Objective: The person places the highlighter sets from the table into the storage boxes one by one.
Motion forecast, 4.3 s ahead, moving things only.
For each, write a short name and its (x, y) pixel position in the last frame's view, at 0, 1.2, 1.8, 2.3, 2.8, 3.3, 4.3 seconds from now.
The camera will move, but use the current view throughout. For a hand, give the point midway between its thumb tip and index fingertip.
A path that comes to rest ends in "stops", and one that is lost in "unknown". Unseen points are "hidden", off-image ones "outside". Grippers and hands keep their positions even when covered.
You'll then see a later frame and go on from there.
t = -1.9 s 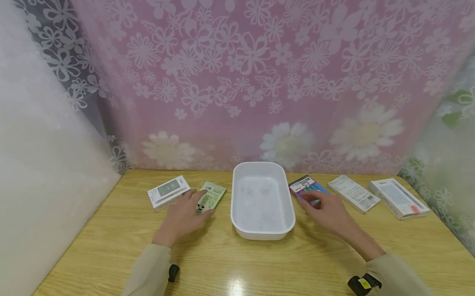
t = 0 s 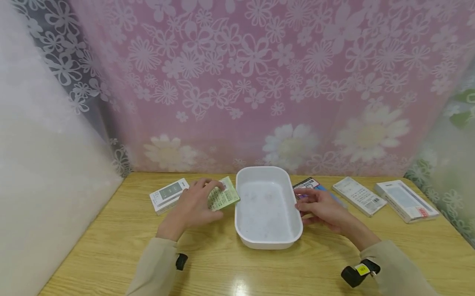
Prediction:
green panda highlighter box: (219, 196) (255, 202) (265, 207) (266, 217) (266, 223) stops
left hand: (227, 200) (263, 209) (273, 214) (276, 222) (276, 228) (281, 213) (245, 200)

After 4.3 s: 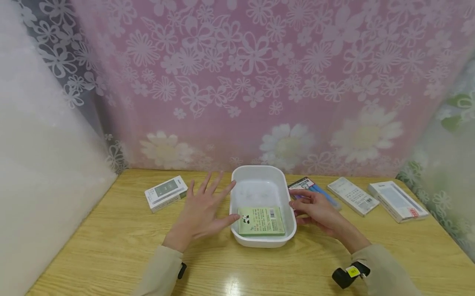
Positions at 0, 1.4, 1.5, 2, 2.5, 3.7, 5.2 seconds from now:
white box with gray-green panel: (166, 193) (166, 193) (166, 193) (169, 191) (169, 192) (198, 179) (240, 172)
left hand: (242, 198) (192, 189) (193, 189) (190, 189) (193, 192) (217, 182) (257, 179)

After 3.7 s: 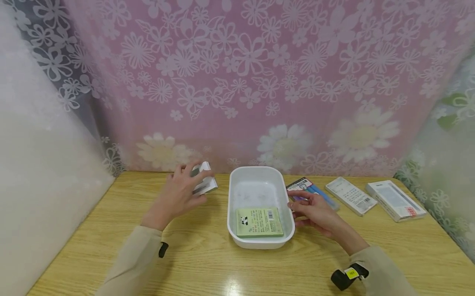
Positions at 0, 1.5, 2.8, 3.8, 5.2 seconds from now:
white box with gray-green panel: (194, 181) (237, 173) (254, 181) (253, 183) (258, 192)
left hand: (215, 184) (254, 180) (272, 187) (271, 189) (240, 190)

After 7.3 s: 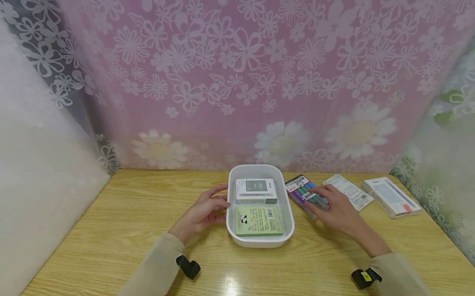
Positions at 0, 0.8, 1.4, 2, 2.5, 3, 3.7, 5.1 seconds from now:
clear pack of colorful highlighters: (309, 196) (312, 202) (313, 202) (317, 198) (314, 194) (302, 195) (284, 195) (258, 211)
right hand: (311, 198) (314, 209) (316, 207) (322, 204) (320, 201) (310, 202) (292, 202) (265, 215)

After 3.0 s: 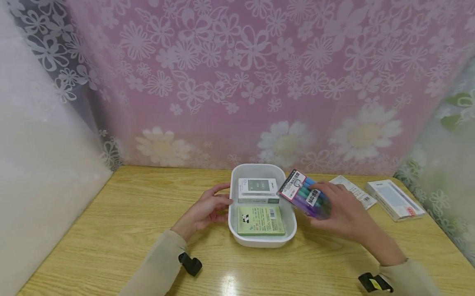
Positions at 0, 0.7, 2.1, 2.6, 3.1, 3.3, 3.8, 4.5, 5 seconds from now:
clear pack of colorful highlighters: (305, 196) (287, 196) (261, 211) (261, 215) stops
right hand: (313, 203) (295, 203) (268, 214) (267, 220) (267, 220) (267, 217) (280, 207) (311, 197) (323, 196)

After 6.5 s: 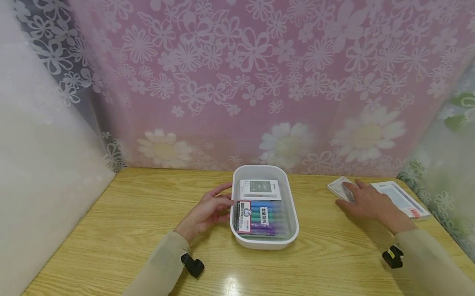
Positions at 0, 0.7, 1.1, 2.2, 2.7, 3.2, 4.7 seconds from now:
flat white box with barcode: (353, 195) (351, 194) (348, 193) (344, 190) (334, 187) (321, 182) (287, 174)
right hand: (343, 192) (342, 195) (341, 195) (339, 192) (329, 189) (318, 185) (286, 181)

